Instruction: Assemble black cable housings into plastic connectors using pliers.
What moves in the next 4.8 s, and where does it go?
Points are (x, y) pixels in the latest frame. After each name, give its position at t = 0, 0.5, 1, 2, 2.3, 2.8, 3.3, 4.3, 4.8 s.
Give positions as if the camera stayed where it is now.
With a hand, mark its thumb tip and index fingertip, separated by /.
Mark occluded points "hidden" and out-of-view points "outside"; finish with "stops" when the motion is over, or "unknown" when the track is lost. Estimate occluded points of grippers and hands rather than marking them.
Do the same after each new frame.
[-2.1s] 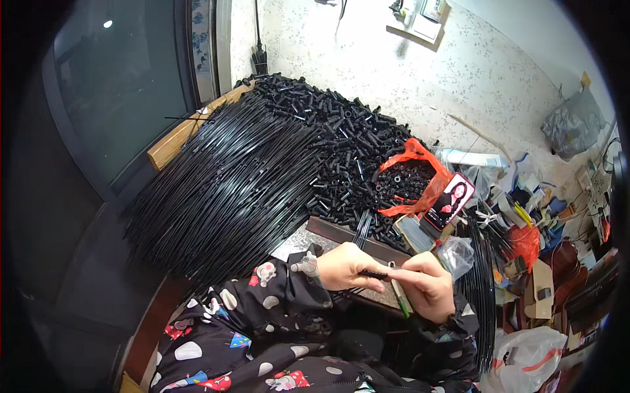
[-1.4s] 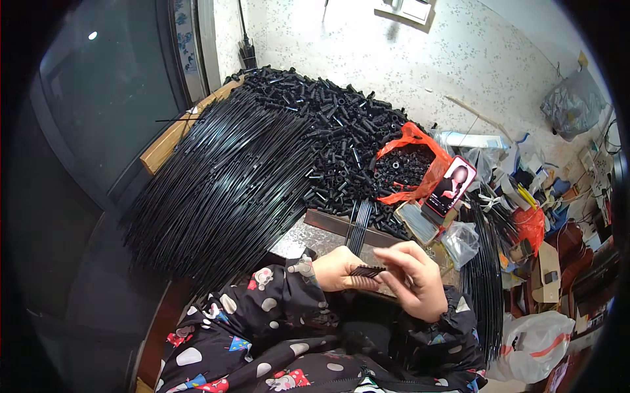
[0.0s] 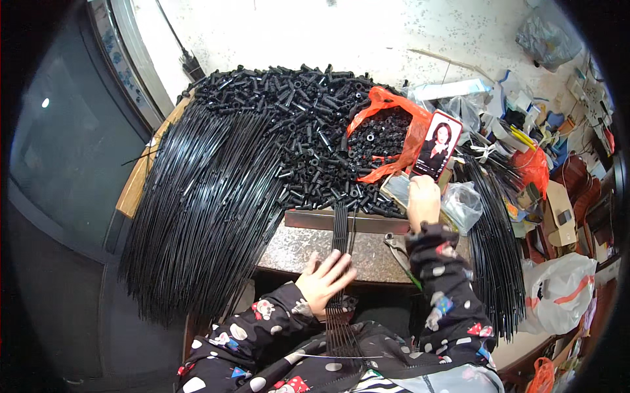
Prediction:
bundle of thin black rods: (338, 283) (336, 288) (340, 253) (328, 294) stops
thin metal wire: (340, 357) (309, 367) (344, 248) (302, 372) (308, 374) (307, 375) (305, 372) (307, 368) (314, 366)
left hand: (340, 306)/(352, 272) (349, 317)/(367, 310) (345, 291)/(361, 279) (335, 312)/(339, 268) stops
right hand: (409, 195)/(411, 191) (358, 222)/(329, 243) (392, 232)/(329, 254) (400, 201)/(401, 197) (391, 199)/(392, 198) (372, 199)/(368, 197) (371, 223)/(366, 218) (367, 220)/(356, 215) (363, 215)/(359, 212)

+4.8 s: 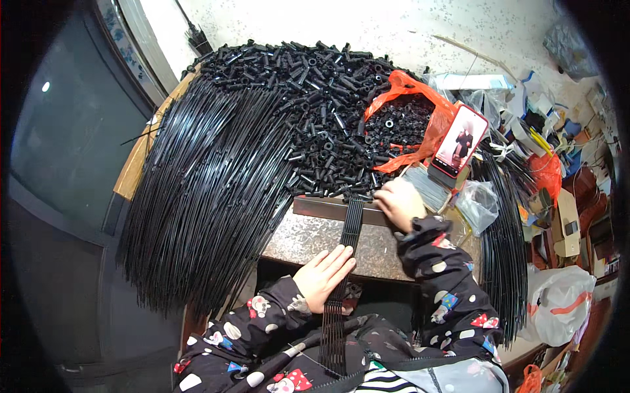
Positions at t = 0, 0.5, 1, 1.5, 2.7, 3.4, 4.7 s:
bundle of thin black rods: (339, 287) (342, 285) (341, 281) hidden (339, 294) (339, 290) (346, 327)
thin metal wire: (317, 362) (323, 360) (321, 348) hidden (330, 370) (333, 356) (368, 339)
right hand: (381, 204)/(377, 201) (391, 207)/(383, 203) (408, 185)/(410, 182) (424, 192)/(426, 189) (384, 213)/(379, 208) (375, 206)/(374, 203) outside/(410, 384)

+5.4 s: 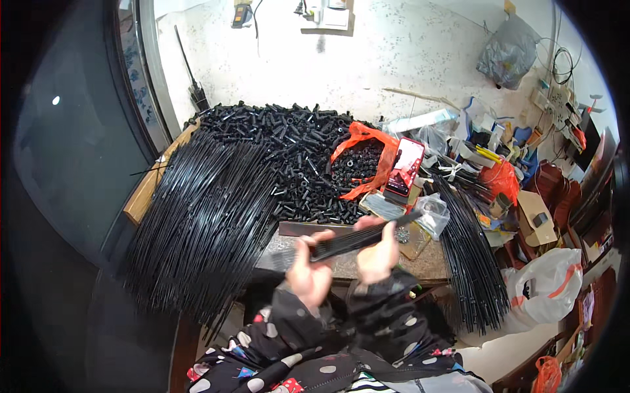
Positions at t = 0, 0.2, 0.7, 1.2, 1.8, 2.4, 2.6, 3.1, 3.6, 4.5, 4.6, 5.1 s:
bundle of thin black rods: (343, 244) (374, 242) (326, 283) (338, 299) (333, 320) (332, 330) (328, 335) stops
long black plastic connector: hidden hidden hidden hidden hidden (298, 246) (310, 240) (300, 270) (299, 268) (296, 269) (295, 268) (304, 281)
left hand: (294, 240)/(316, 243) (349, 276)/(373, 282) (331, 242)/(338, 248) (311, 178)/(316, 170) (297, 216)/(294, 206) (310, 248)/(308, 246) (324, 240)/(324, 237) (316, 280)/(324, 271) (316, 280)/(321, 273) (316, 280)/(320, 270) (316, 280)/(320, 271) (323, 284)/(320, 271)
right hand: (390, 223)/(375, 218) (412, 204)/(398, 199) (331, 270)/(322, 263) (344, 265)/(339, 264) (340, 268)/(337, 267) (345, 275)/(341, 272) (331, 278)/(330, 273) (333, 280)/(338, 274) (331, 279)/(339, 273) (328, 281)/(334, 275) stops

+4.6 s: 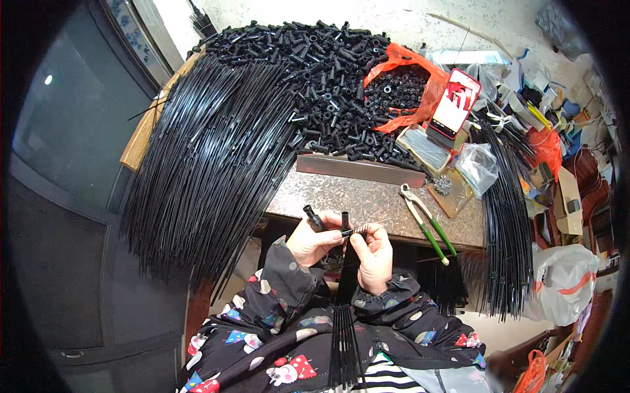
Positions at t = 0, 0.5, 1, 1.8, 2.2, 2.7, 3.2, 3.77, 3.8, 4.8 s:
bundle of thin black rods: (345, 300) (345, 301) (344, 305) (344, 305) (342, 307) (343, 309) (345, 312) (337, 311) (337, 311) (327, 264)
long black plastic connector: (314, 218) (323, 236) (315, 230) (343, 209) (345, 207) (350, 211) (346, 229) (360, 235) (361, 236) (340, 246)
left hand: (339, 236)/(344, 223) (347, 241)/(344, 223) (339, 243)/(340, 229) (356, 208)/(367, 198) (350, 215)/(354, 198) (346, 223)/(349, 213) (339, 242)/(346, 223) (349, 264)/(356, 242) (347, 264)/(355, 244) (336, 272)/(341, 254)
right hand: (352, 237)/(360, 229) (354, 235)/(361, 229) (352, 241)/(335, 238) (346, 244)/(344, 244) (348, 243)/(346, 243) (349, 241)/(346, 242) (349, 253)/(345, 251) (360, 262)/(348, 254) (360, 263)/(347, 256) (340, 272)/(345, 258)

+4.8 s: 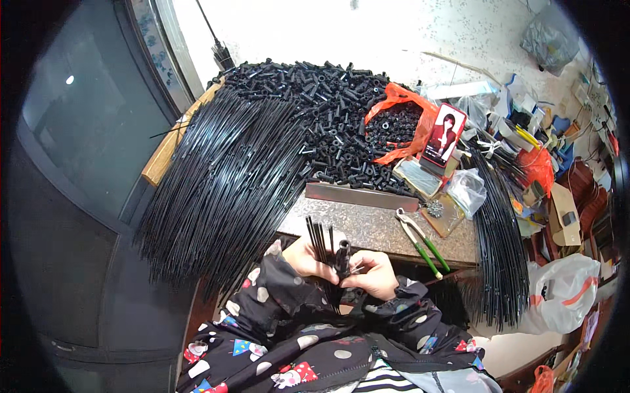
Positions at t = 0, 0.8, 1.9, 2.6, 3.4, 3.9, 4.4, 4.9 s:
bundle of thin black rods: (331, 273) (335, 256) (336, 227) (309, 217) (301, 209) (309, 209) (323, 222) (303, 224)
green-handled pliers: (419, 240) (419, 240) (398, 241) (370, 281) (371, 266) (364, 274) (363, 277) (369, 276)
long black plastic connector: (343, 257) (342, 231) (343, 210) (316, 209) (313, 196) (318, 196) (339, 210) (315, 212)
left hand: (339, 279)/(344, 263) (349, 258)/(353, 248) (373, 257)/(357, 185) (348, 276)/(336, 185) (349, 271)/(337, 198) (356, 264)/(343, 204) (360, 245)/(346, 222) (357, 243)/(342, 217)
right hand: (343, 282)/(347, 269) (344, 256)/(357, 246) (401, 280)/(402, 271) (393, 302)/(372, 303) (395, 293)/(393, 279) (374, 298)/(369, 276) (357, 319)/(349, 315) (362, 298)/(362, 287)

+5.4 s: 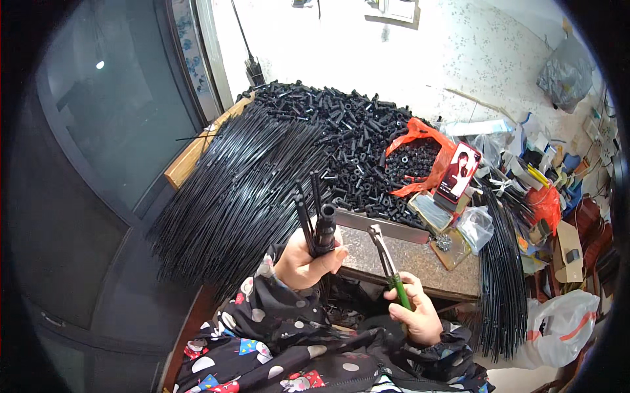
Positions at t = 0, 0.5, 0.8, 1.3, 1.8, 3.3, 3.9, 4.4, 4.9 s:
bundle of thin black rods: (314, 234) (302, 231) (312, 235) (317, 228) (343, 228) (348, 235) (345, 235) (356, 237) (390, 256)
green-handled pliers: (389, 265) (391, 265) (397, 260) (395, 263) (379, 297) (382, 298) (444, 228) (423, 235) (470, 230)
long black plastic connector: (326, 226) (309, 228) (321, 227) (325, 222) (358, 217) (363, 231) (353, 233) (364, 239) (402, 254)
left hand: (341, 252)/(337, 245) (336, 259)/(331, 249) (339, 256)/(335, 252) (336, 254)/(334, 253) (353, 252)/(358, 241) (386, 277)/(367, 246) (387, 254)/(376, 229) (388, 258)/(378, 239) (413, 281)/(410, 247)
right hand: (393, 311)/(391, 300) (408, 300)/(412, 287) (412, 301)/(417, 287) (420, 295)/(419, 284) (392, 331)/(374, 324) (387, 323)/(369, 300) (432, 258)/(434, 256) (442, 251)/(440, 242) (426, 250)/(433, 249)

